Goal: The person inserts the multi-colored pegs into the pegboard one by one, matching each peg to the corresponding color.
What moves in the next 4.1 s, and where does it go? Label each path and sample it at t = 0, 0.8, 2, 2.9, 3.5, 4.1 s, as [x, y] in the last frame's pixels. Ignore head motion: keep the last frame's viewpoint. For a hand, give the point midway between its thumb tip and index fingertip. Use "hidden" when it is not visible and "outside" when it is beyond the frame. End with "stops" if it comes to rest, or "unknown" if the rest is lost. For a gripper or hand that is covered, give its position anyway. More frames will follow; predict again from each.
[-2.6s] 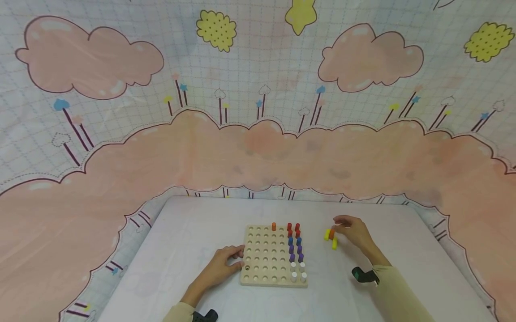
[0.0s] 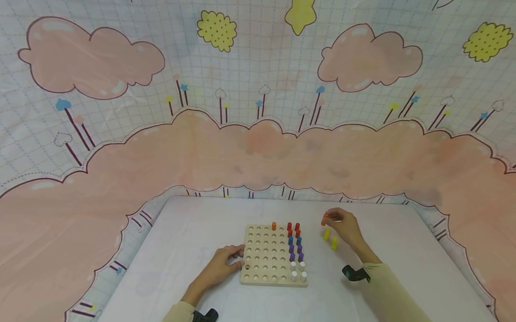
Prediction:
orange peg: [324, 220] [305, 218] [284, 221] [283, 225] stops
right hand: [320, 216] [299, 215] [279, 219] [277, 225] [278, 225] [285, 219]

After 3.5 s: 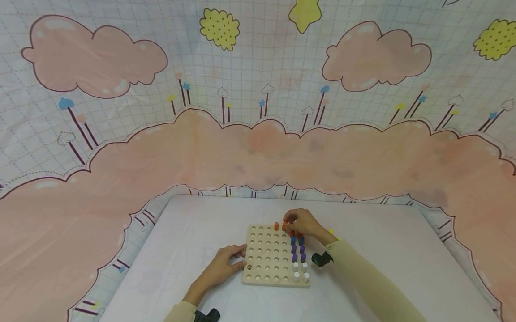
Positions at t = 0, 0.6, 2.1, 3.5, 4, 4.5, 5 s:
right hand: [280, 225] [287, 219] [321, 224] [333, 238] stops

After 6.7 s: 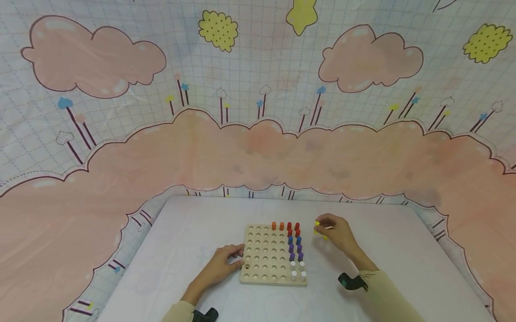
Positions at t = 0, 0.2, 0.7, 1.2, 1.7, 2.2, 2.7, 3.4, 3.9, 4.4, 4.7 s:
yellow peg: [317, 228] [312, 228] [301, 228] [293, 227] [284, 228] [277, 229] [274, 232] stops
right hand: [310, 225] [306, 225] [295, 224] [287, 223] [278, 224] [272, 226] [267, 230] [268, 231] [268, 231] [277, 225] [286, 222]

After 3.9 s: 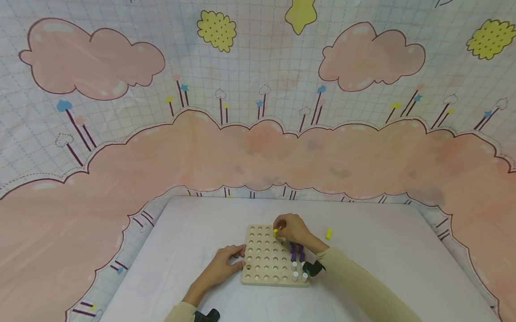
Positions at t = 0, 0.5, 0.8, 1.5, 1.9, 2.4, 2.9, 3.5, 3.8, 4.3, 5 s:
right hand: [270, 231] [278, 225] [288, 222] [305, 223] [313, 224] [325, 224] [326, 226] [325, 230] stops

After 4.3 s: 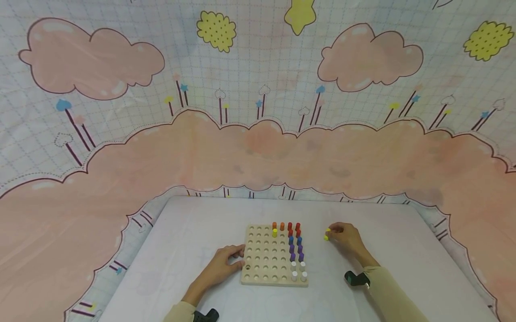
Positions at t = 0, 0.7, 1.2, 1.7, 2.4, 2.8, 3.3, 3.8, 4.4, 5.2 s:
yellow peg: [327, 234] [327, 233] [328, 234] [325, 230] [317, 227] [309, 225] [299, 229] [290, 229] [285, 231] [283, 232]
right hand: [323, 232] [322, 230] [322, 230] [320, 226] [311, 222] [304, 222] [293, 225] [284, 226] [280, 229] [277, 232]

